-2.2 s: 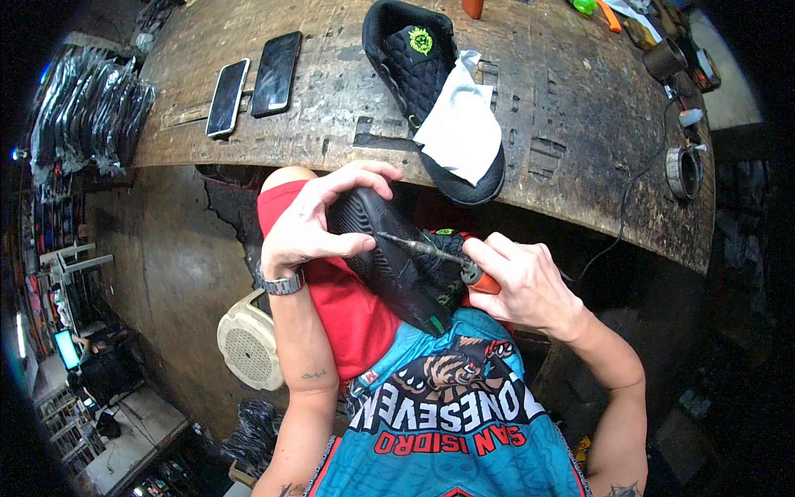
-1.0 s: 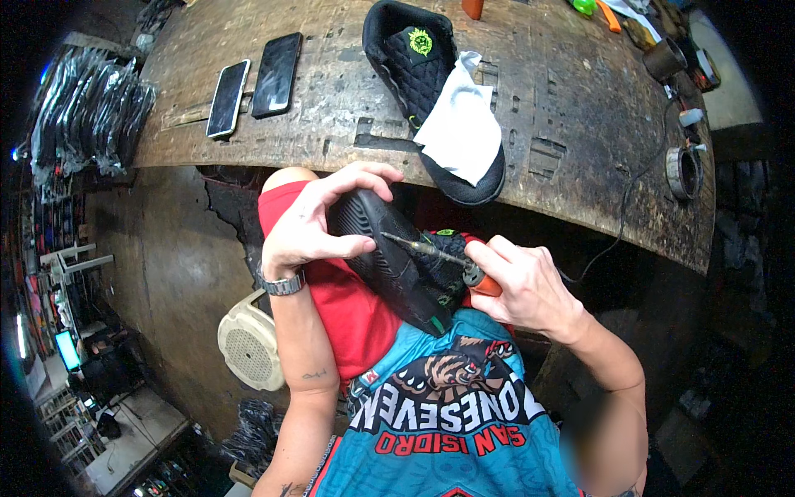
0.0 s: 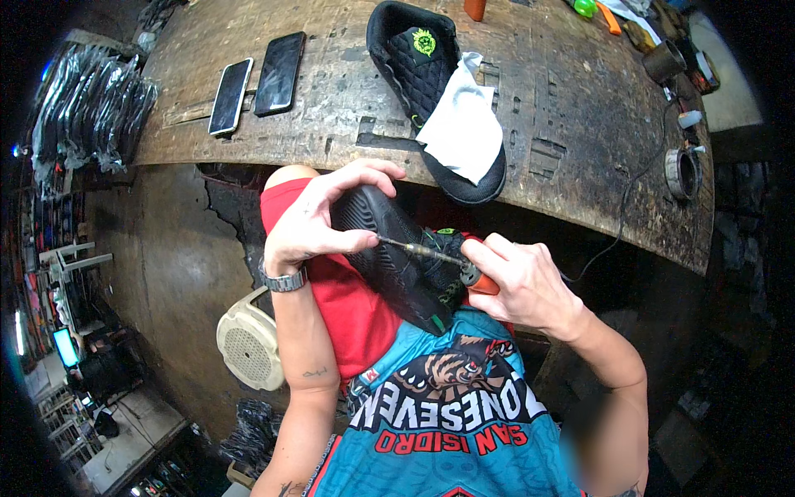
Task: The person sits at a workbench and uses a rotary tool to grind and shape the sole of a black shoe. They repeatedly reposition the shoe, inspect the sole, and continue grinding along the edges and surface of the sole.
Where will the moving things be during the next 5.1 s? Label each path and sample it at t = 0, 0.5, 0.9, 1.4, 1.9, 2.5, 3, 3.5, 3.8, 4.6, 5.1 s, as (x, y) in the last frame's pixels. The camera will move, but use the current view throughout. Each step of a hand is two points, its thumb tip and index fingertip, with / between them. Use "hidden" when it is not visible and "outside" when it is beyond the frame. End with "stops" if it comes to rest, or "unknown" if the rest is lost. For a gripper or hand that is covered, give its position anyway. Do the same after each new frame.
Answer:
black sneaker with green logo: (400, 261) (404, 258) (418, 261) (428, 269) (444, 267) (423, 293) (431, 293) (397, 295) (390, 301) (423, 283) (405, 302)
orange rotary tool: (479, 281) (507, 245) (575, 190) (559, 159) stops
left hand: (376, 249)/(391, 198) (381, 237)/(391, 179) (421, 226)/(395, 166) (456, 188)/(457, 188) (450, 175)/(464, 176) (400, 210)/(421, 200) (407, 282)/(405, 246) (350, 306)/(352, 289) (316, 292)/(316, 282) (407, 285)/(416, 220) (375, 276)/(393, 241)
right hand: (474, 295)/(466, 249) (499, 294)/(507, 193) (561, 211)/(583, 150) (519, 228)/(544, 156) (440, 318)/(478, 192) (423, 355)/(441, 227) (421, 350)/(444, 223) (387, 348)/(404, 233) (382, 353)/(391, 243) (444, 276)/(452, 219) (423, 276)/(426, 229)

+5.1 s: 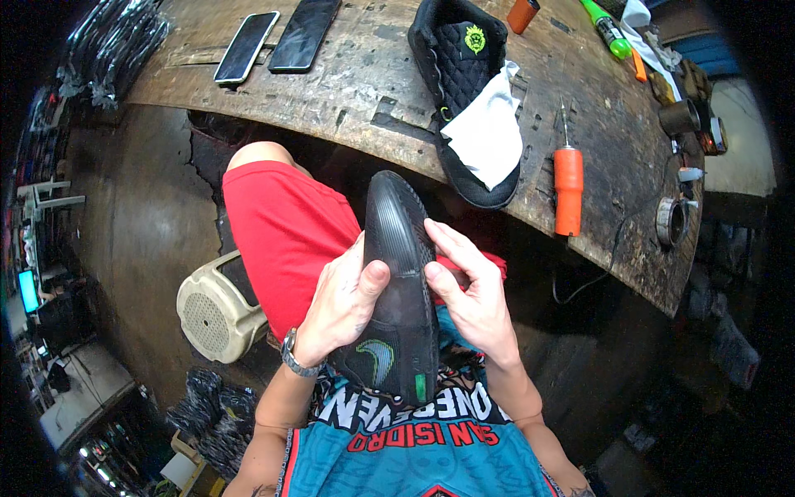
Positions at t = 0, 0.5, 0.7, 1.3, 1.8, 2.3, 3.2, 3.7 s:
black sneaker with green logo: (397, 296) (392, 293) (400, 288) (410, 290) (413, 287) stops
orange rotary tool: (569, 184) (569, 184) (569, 184) (570, 189) (529, 306) (513, 330) (525, 350) (514, 334)
left hand: (379, 264)/(392, 230) (393, 239)/(377, 177) (412, 217)/(400, 176) (435, 204)/(428, 179) (437, 205)/(428, 179) stops
right hand: (422, 271)/(429, 224) (443, 259)/(451, 223) (546, 194)/(590, 153) (561, 194)/(573, 156) (507, 320)/(524, 293) (486, 337)/(509, 317) (500, 353)/(519, 340) (492, 337)/(511, 323)

